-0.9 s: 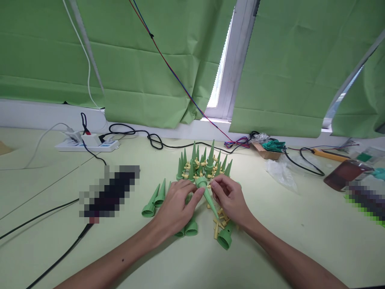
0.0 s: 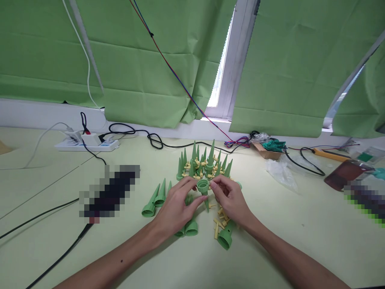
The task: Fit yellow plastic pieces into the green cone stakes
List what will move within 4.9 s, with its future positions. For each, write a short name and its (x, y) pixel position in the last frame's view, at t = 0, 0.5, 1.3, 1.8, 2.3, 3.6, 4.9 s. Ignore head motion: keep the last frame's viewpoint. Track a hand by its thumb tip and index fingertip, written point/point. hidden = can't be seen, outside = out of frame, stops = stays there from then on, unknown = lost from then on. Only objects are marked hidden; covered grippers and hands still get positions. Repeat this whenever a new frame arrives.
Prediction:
left hand: (205, 194)/(202, 189) (199, 194)/(207, 192) (198, 183)/(194, 204) (204, 189)/(195, 204) (206, 195)/(202, 200) (201, 185)/(201, 183) (208, 195)/(204, 184)

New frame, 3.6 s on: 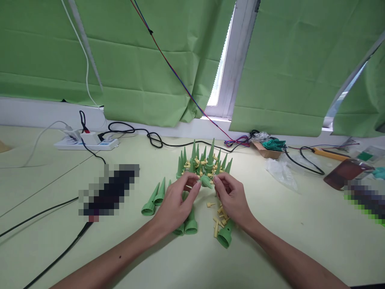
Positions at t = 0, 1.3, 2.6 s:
green cone stake with yellow piece: (206, 182) (205, 192) (205, 186)
left hand: (201, 184)/(201, 182) (208, 194)/(204, 183) (197, 182)/(195, 194)

